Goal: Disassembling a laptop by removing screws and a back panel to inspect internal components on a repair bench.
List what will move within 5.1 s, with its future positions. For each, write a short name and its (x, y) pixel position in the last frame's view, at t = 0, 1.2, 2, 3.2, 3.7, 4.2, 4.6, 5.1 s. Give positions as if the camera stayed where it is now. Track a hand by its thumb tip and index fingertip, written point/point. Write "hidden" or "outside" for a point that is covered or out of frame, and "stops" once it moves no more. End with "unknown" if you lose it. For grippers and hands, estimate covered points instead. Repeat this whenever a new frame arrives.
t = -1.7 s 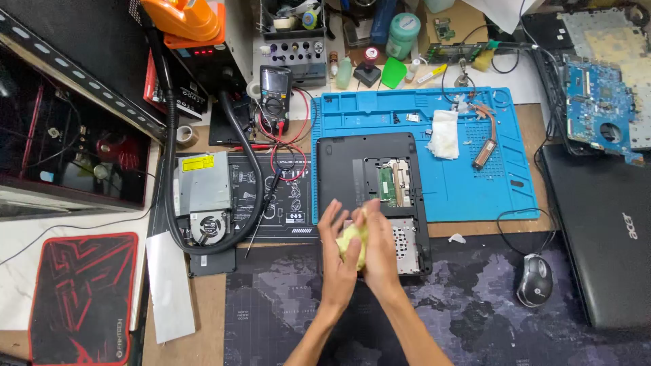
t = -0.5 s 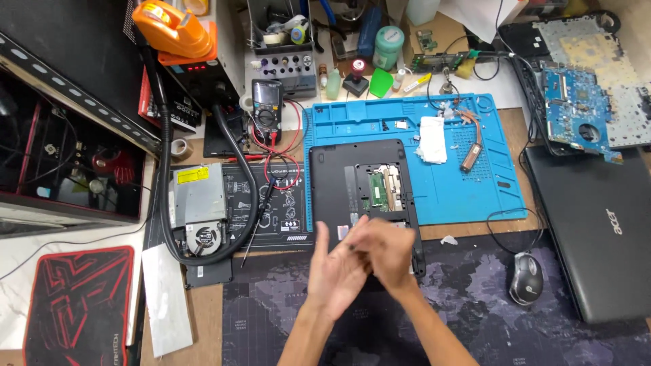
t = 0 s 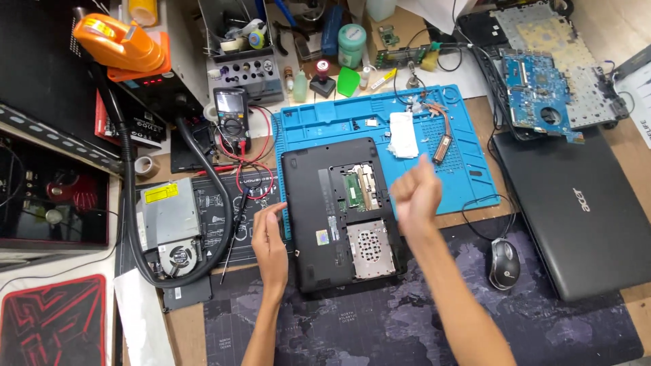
black laptop with open bottom panel: (342, 215) (342, 215) (340, 213) (351, 239) (363, 240) (347, 236) (327, 245) (326, 244)
left hand: (270, 215)/(286, 204) (316, 242)/(302, 217) (293, 213)/(289, 200) (303, 235)/(295, 217) (268, 235)/(276, 226) (269, 240)/(266, 219) (250, 251)/(244, 232) (236, 263)/(241, 250)
right hand: (424, 156)/(422, 191) (375, 244)/(381, 222) (383, 241)/(387, 224) (396, 281)/(407, 250) (409, 269)/(422, 234) (414, 244)/(425, 200) (395, 260)/(408, 207) (393, 244)/(400, 198)

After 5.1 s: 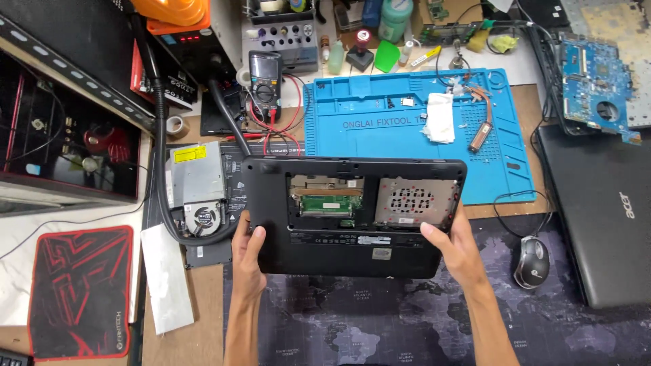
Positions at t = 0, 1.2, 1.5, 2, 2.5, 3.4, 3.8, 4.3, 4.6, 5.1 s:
black laptop with open bottom panel: (351, 218) (370, 203) stops
dark-handled precision screwdriver: (261, 194) (261, 194) (261, 194) (262, 190) (306, 189) (402, 189) stops
left hand: (260, 225)/(265, 214) (306, 200)/(294, 192) (308, 199)/(294, 191) (270, 178)/(262, 176) (315, 176)/(318, 171) (348, 141)/(348, 140) (322, 104)/(320, 104) (318, 89)/(318, 84) (320, 86)/(318, 80) (324, 88)/(324, 88)
right hand: (420, 226)/(432, 181) (418, 194)/(445, 180) (405, 199)/(431, 177) (402, 209)/(422, 186) (373, 199)/(374, 182) (428, 186)/(418, 184) stops

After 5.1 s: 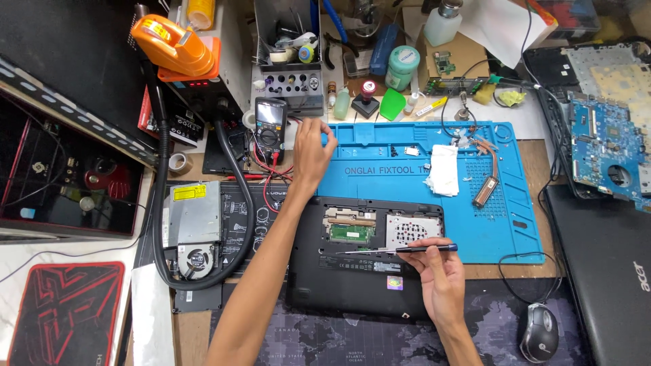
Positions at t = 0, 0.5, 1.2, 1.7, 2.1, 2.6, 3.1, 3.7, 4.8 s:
dark-handled precision screwdriver: (401, 250) (405, 253) (407, 253) (408, 253) (407, 254) (417, 249) (454, 213) (393, 201) (384, 198)
left hand: (329, 136)/(329, 135) (340, 242)/(346, 231) (340, 247)/(345, 253) (339, 245)/(345, 255) (341, 246)/(346, 257) (338, 246)/(345, 235) (367, 277)/(368, 260) stops
right hand: (432, 247)/(422, 244) (436, 253)/(430, 247) (441, 251)/(435, 244) (440, 252)/(435, 245) (441, 252)/(435, 245) (440, 247)/(463, 233) (453, 205)/(501, 193) (397, 191)/(413, 176) (386, 182)/(402, 174)

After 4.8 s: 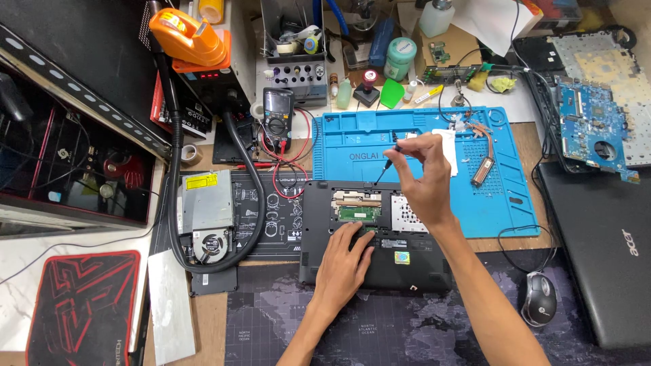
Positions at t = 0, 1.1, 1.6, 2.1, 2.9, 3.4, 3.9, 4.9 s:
black laptop with open bottom panel: (374, 235) (374, 235) (374, 235) (374, 235) (373, 234) (373, 233) (376, 233) (355, 269)
dark-handled precision screwdriver: (389, 164) (392, 161) (387, 164) (393, 151) (376, 181) (377, 181) (377, 175) (390, 221)
left hand: (371, 248)/(371, 232) (370, 248)/(371, 233) (373, 256)/(380, 246) (375, 300)/(391, 296) (368, 299)/(386, 292) (371, 300)/(387, 291) (383, 277)/(379, 298) (323, 281)/(317, 262)
right hand: (389, 153)/(403, 145) (394, 155)/(410, 141) (382, 160)/(403, 148) (386, 160)/(379, 157) (376, 190)/(388, 198) (379, 190)/(388, 196) (378, 182)/(392, 190) (393, 226)/(390, 215)

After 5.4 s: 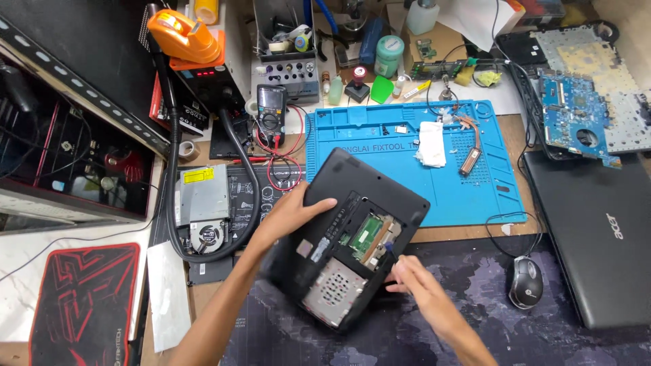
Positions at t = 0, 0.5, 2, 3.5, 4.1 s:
black laptop with open bottom panel: (346, 239) (357, 218) stops
dark-handled precision screwdriver: (393, 253) (380, 261) (400, 234) (412, 203) (413, 202)
left hand: (334, 201)/(314, 197) (382, 187)/(355, 173) (385, 245)/(394, 249) (317, 119)/(318, 117) (323, 128)/(320, 128)
right hand: (398, 266)/(387, 276) (386, 273)/(369, 274) (399, 228)/(405, 220) (427, 194)/(432, 188) (428, 194)/(432, 188)

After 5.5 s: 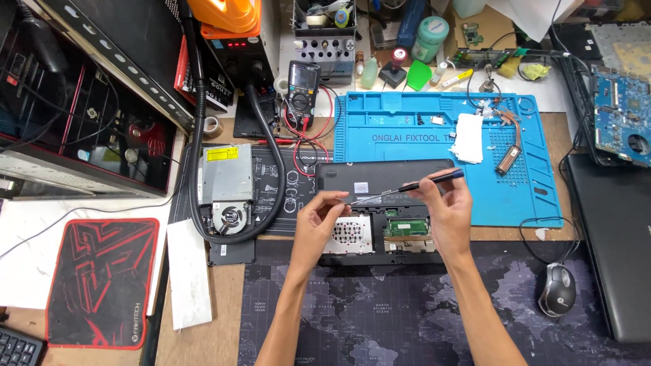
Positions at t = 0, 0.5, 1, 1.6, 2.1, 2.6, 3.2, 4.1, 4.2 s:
dark-handled precision screwdriver: (409, 187) (358, 142) (318, 137) (314, 132) (313, 131) (310, 129) (311, 135) (294, 115) (298, 117)
left hand: (344, 206)/(349, 193) (324, 183)/(295, 152) (326, 184)/(306, 154) (326, 184)/(307, 156) (327, 184)/(311, 159) (327, 184)/(312, 158) (325, 182)/(312, 158) (307, 136)/(281, 104) (308, 138)/(293, 110)
right hand: (426, 182)/(433, 178) (357, 143)/(380, 120) (322, 139)/(325, 118) (314, 129)/(317, 111) (314, 128)/(315, 116) (315, 130)/(313, 116) (310, 135)/(312, 122) (521, 260)/(540, 249) (535, 276)/(565, 269)

